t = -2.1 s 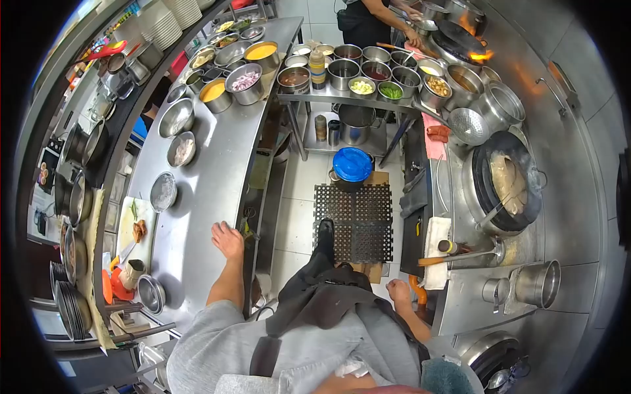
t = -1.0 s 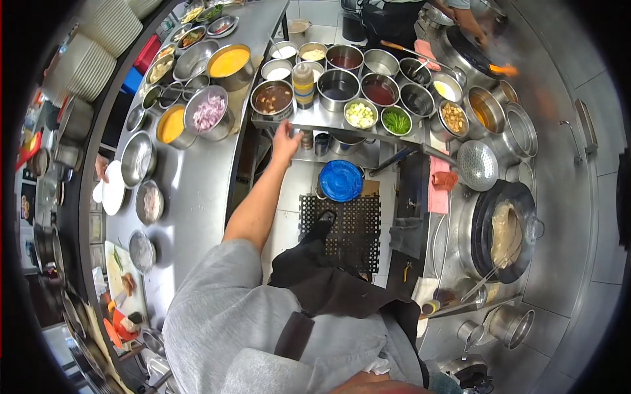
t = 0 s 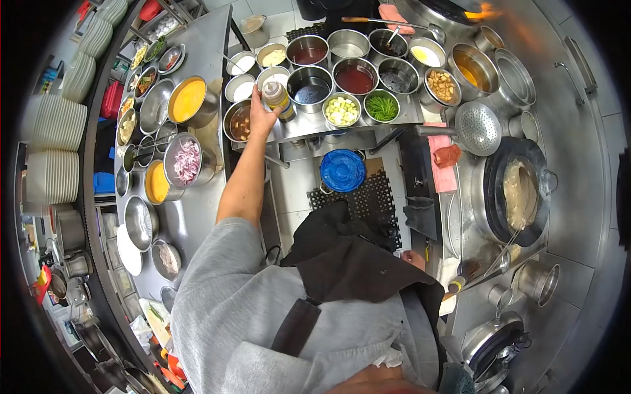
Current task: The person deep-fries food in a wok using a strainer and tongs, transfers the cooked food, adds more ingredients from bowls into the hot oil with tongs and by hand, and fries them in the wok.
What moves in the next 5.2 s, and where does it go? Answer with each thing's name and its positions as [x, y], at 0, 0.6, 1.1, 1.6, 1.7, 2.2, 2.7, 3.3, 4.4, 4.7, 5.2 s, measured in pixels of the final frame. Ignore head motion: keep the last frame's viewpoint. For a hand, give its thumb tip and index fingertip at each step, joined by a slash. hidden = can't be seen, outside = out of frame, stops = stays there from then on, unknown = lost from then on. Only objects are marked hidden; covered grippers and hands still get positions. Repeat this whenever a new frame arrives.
wire mesh strainer: [522, 195] [522, 195] [522, 195] [522, 195] [522, 195] [522, 200] [534, 223] [549, 196] [546, 203] [546, 183] [536, 189]
left hand: [281, 109]/[257, 86] [286, 95]/[251, 82] [281, 105]/[252, 81] [320, 207]/[320, 195] [314, 200]/[313, 188] [305, 191]/[311, 183] [319, 207]/[319, 199] [322, 200]/[320, 191] [407, 240]/[409, 231] [416, 263]/[425, 258] [411, 264]/[421, 257]
right hand: [403, 254]/[406, 253] [408, 271]/[409, 271] [405, 253]/[406, 253] [400, 267]/[402, 268] [416, 262]/[418, 263] [501, 260]/[508, 253] [505, 257]/[505, 255] [513, 262]/[516, 255] [516, 277]/[524, 269] [530, 259]/[537, 249] [520, 284]/[526, 274]

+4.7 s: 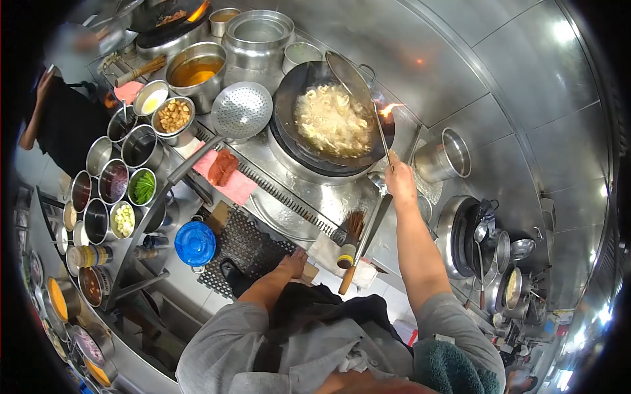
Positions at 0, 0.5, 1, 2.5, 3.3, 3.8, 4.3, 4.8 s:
wire mesh strainer: [350, 82] [339, 99] [386, 97] [333, 103] [365, 83] [380, 81] [351, 116] [348, 114]
perforated steel skimmer: [242, 110] [242, 110] [242, 110] [240, 105] [319, 93] [329, 108] [312, 55] [306, 61]
batch of fried meat strips: [333, 120] [333, 120] [333, 120] [319, 92] [342, 95] [326, 106] [309, 54] [304, 60]
left hand: [298, 270]/[304, 256] [300, 271]/[304, 256] [208, 248]/[204, 240] [202, 170]/[203, 164] [274, 132]/[274, 134] [280, 136]/[283, 139] [262, 90]/[261, 93] [258, 93]/[257, 98]
right hand: [390, 168]/[389, 152] [401, 205]/[400, 187] [419, 201]/[421, 185] [326, 170]/[325, 172] [366, 202]/[367, 192] [379, 200]/[386, 187] [340, 182]/[339, 185] [345, 194]/[344, 192]

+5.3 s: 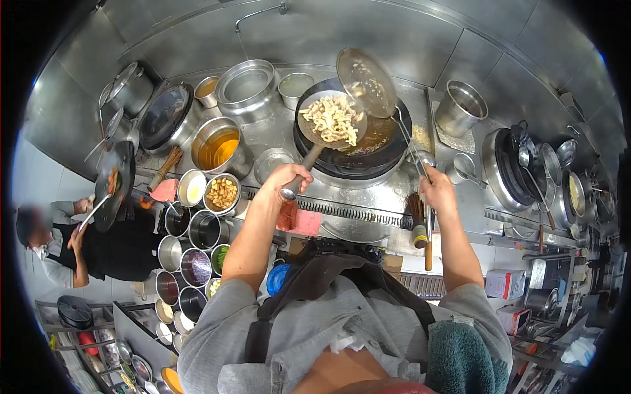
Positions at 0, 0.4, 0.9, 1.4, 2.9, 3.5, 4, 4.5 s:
wire mesh strainer: [367, 84] [372, 79] [380, 126] [332, 121] [301, 112] [385, 113] [340, 102] [379, 119]
perforated steel skimmer: [332, 119] [329, 123] [263, 134] [267, 165] [277, 163] [270, 162] stops
batch of fried meat strips: [332, 119] [329, 124] [263, 134] [268, 165] [276, 163] [270, 162] stops
left hand: [308, 173]/[308, 175] [302, 178]/[305, 178] [251, 215]/[251, 207] [260, 237]/[260, 232] [265, 222]/[267, 223] [262, 220]/[263, 218] stops
right hand: [420, 181]/[420, 168] [425, 177]/[425, 163] [421, 189]/[418, 189] [385, 190]/[384, 190] [386, 201]/[382, 187] [414, 180]/[415, 178] [372, 159]/[370, 159] [427, 188]/[425, 183]

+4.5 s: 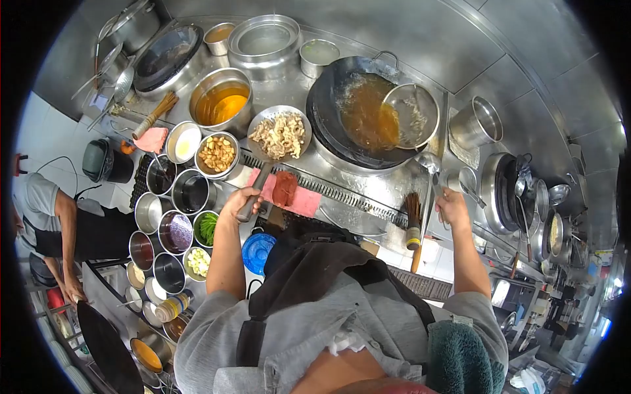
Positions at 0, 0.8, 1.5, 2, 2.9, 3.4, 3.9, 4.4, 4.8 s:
wire mesh strainer: [409, 116] [383, 85] [377, 97] [423, 72] [410, 111] [360, 108] [445, 73] [495, 94] [490, 111]
perforated steel skimmer: [279, 134] [282, 133] [283, 133] [285, 133] [283, 134] [284, 134] [284, 138] [304, 150] [326, 229]
batch of fried meat strips: [279, 135] [280, 136] [280, 135] [280, 135] [279, 135] [280, 136] [279, 138] [286, 144] [307, 205]
left hand: [257, 190]/[261, 192] [258, 190]/[260, 191] [259, 189]/[261, 191] [258, 190]/[260, 192] [260, 190]/[261, 193] [262, 195]/[264, 197] [263, 198]/[265, 201] [296, 223]/[295, 219] [333, 320]/[325, 301]
right hand: [439, 198]/[437, 192] [410, 171]/[408, 163] [398, 165]/[397, 166] [435, 153]/[436, 145] [438, 191]/[435, 186] [398, 189]/[394, 185] [454, 157]/[457, 145] [492, 165]/[493, 158] [502, 163]/[500, 170]

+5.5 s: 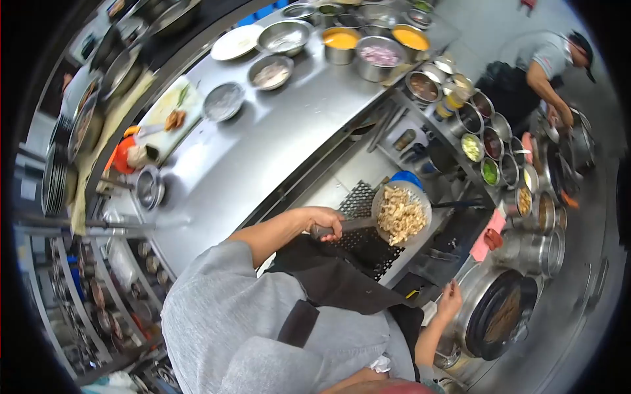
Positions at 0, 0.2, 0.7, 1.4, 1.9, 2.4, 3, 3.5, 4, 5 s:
perforated steel skimmer: [401, 213] [389, 172] [276, 24] [274, 16] [439, 182] [519, 245] stops
batch of fried meat strips: [400, 215] [387, 173] [288, 27] [282, 39] stops
steel bowl of raw battered pieces: [270, 73] [270, 73] [270, 73] [270, 73] [270, 73] [270, 73] [270, 73] [270, 73] [272, 75] [444, 143]
metal tongs: outside outside outside outside outside [426, 391] outside [458, 343] [515, 249] [547, 220]
left hand: [340, 236]/[343, 233] [309, 216]/[318, 210] [260, 68]/[260, 70] [256, 82]/[246, 66] [357, 206]/[368, 199] [510, 238]/[507, 239] [486, 194]/[492, 186] [389, 155]/[393, 148] [268, 85]/[269, 84] [433, 140]/[433, 137]
right hand: [451, 287]/[455, 283] [406, 275]/[408, 271] [398, 320]/[398, 319] [400, 309]/[400, 306] [460, 329]/[462, 327] [440, 383]/[440, 389] outside [460, 311]/[451, 314] [505, 254]/[500, 256] [547, 230]/[548, 234]

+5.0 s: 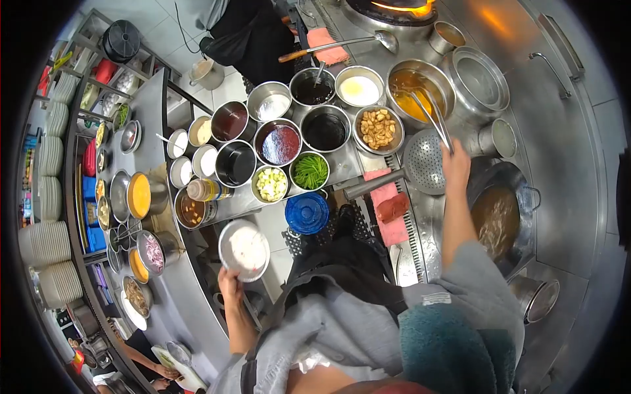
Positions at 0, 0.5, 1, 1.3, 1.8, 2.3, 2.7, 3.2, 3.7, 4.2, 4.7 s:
steel bowl of raw battered pieces: [245, 250] [336, 218] [421, 272] [439, 252] [441, 231] [448, 244] [441, 263] [441, 250] [436, 245] [441, 261] [444, 256]
metal tongs: [433, 116] [443, 248] [441, 305] [491, 293] [538, 248] [456, 292] [460, 304] [508, 292] [480, 286] [486, 315] [480, 304]
battered meat piece: hidden hidden hidden [472, 269] [514, 252] stops
battered meat piece: hidden hidden hidden hidden hidden hidden [454, 262] [501, 258] [490, 255] stops
left hand: [236, 270]/[234, 260] [304, 220]/[310, 211] [401, 256]/[399, 252] [419, 241]/[416, 236] [414, 222]/[417, 217] [424, 225]/[418, 222] [424, 239]/[418, 236] [420, 232]/[417, 229] [413, 226]/[407, 225] [425, 242]/[422, 239] [428, 239]/[424, 235]
right hand: [443, 143]/[450, 140] [446, 268]/[453, 264] [447, 319]/[453, 312] [492, 315]/[496, 309] [528, 259]/[531, 260] [454, 318]/[463, 311] [460, 329]/[465, 324] [504, 314]/[508, 309] [474, 311]/[483, 303] [479, 343]/[485, 338] [476, 330]/[482, 324]

